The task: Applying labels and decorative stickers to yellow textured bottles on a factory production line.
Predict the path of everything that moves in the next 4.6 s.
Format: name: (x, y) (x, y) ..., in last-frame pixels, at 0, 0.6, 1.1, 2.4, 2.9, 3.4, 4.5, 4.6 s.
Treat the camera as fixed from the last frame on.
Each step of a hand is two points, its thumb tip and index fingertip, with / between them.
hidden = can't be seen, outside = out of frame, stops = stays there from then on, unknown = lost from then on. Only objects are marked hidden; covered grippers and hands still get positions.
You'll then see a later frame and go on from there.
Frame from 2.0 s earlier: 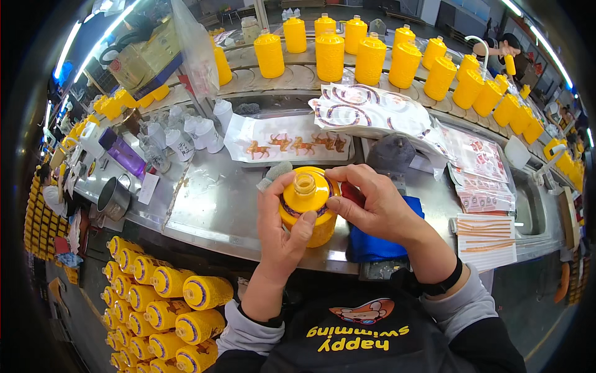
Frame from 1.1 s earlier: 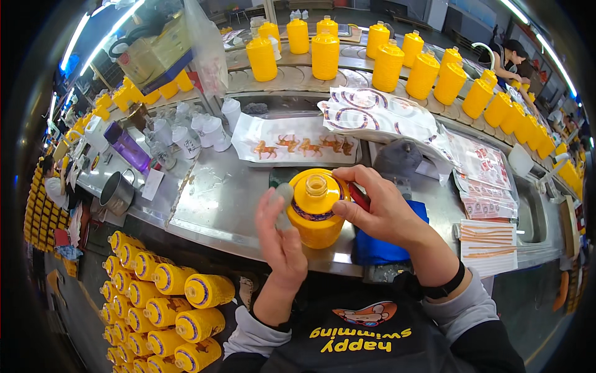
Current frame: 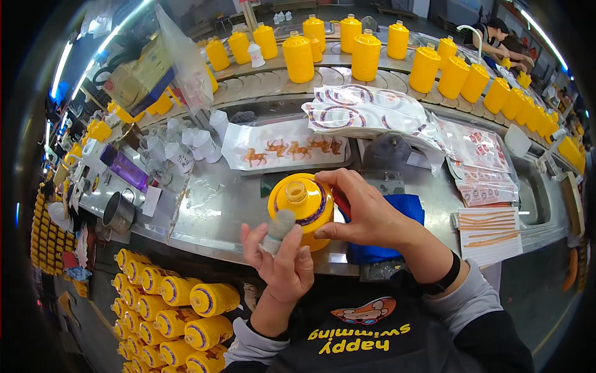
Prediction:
yellow textured bottle: (302, 211) (303, 207) (303, 211) (313, 216) (302, 214) (327, 228) (303, 212) (303, 210)
left hand: (303, 249)/(298, 233) (308, 243)/(313, 226) (252, 241)/(239, 215) (326, 171)/(303, 161) (236, 216)/(236, 203) (348, 208)/(326, 183) (289, 242)/(280, 224) (282, 242)/(268, 223)
right hand: (316, 237)/(320, 179) (316, 235)/(318, 181) (308, 233)/(309, 168) (298, 236)/(318, 150) (298, 239)/(315, 154) (299, 236)/(319, 152) (314, 240)/(323, 157) (315, 240)/(322, 156)

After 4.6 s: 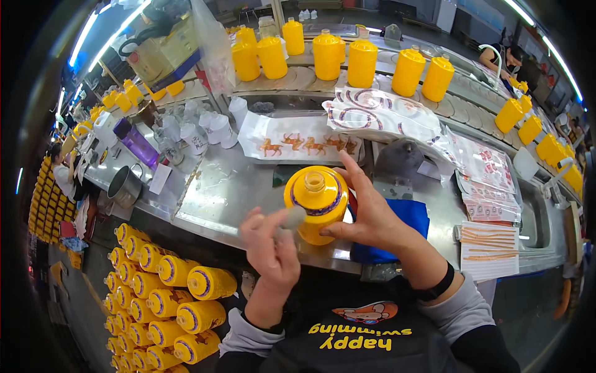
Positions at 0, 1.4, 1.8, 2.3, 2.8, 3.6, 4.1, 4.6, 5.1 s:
yellow textured bottle: (318, 203) (404, 206) (408, 211) (407, 216) (401, 211) (406, 203) stops
red squeegee card: hidden (437, 212) (440, 218) (437, 220) (437, 212) (435, 198) (434, 206) (432, 198) (434, 195)
horse decal: (335, 144) (335, 144) (335, 144) (335, 144) (315, 121) (406, 208) (401, 202) (404, 196) (408, 197)
left hand: (294, 231)/(283, 210) (351, 177)/(354, 168) (308, 142)/(320, 132) (303, 114)/(301, 113) (309, 118)/(307, 111) (389, 198)/(391, 196) (387, 200)/(383, 204) (396, 183)/(384, 161) (404, 188)/(387, 160)
right hand: (325, 234)/(342, 153) (436, 179)/(420, 174) (437, 189)/(424, 186) (434, 198)/(425, 192) (433, 206)/(428, 194) (414, 196)/(431, 165) (415, 201)/(432, 172) (412, 194)/(433, 164) (418, 191)/(431, 166)

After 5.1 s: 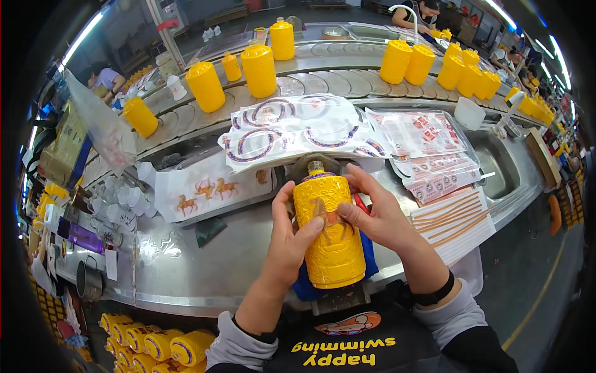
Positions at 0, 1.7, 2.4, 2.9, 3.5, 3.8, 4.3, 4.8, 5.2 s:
red squeegee card: (361, 204) (362, 226) (360, 221) (358, 218) (354, 221) (357, 219) (358, 216) (365, 215) (341, 209)
horse decal: (331, 219) (332, 220) (332, 220) (331, 220) (334, 217) (330, 220) (329, 220) (351, 216) (362, 210)
right hand: (339, 210)/(350, 170) (350, 206)/(344, 183) unknown

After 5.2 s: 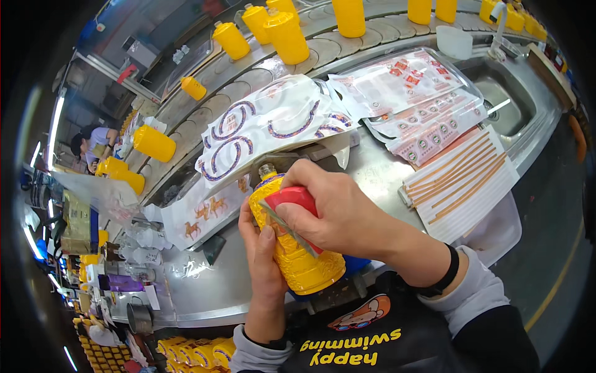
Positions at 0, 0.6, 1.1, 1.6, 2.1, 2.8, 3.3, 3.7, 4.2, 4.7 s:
red squeegee card: (294, 213) (340, 203) (328, 216) (322, 201) (330, 195) (280, 196) (341, 207) hidden hidden hidden
horse decal: (279, 227) (284, 231) (282, 232) (284, 229) (287, 227) (298, 223) (293, 223) (295, 224) (307, 226) (314, 231)
left hand: (268, 227)/(258, 195) (267, 230)/(255, 197) (260, 230)/(251, 198) (265, 229)/(255, 197) (268, 227)/(256, 195) (254, 238)/(254, 204) (302, 273)/(272, 219) (290, 284)/(270, 233) (307, 291)/(284, 248) (303, 286)/(280, 246)
right hand: (292, 198)/(299, 183) (331, 193)/(332, 182) (307, 218)/(306, 179) (304, 212)/(301, 178) (316, 203)/(315, 173) (278, 206)/(276, 196) (328, 197)/(333, 193) (354, 86)/(329, 90) (324, 70)/(305, 75) (318, 78)/(302, 85)

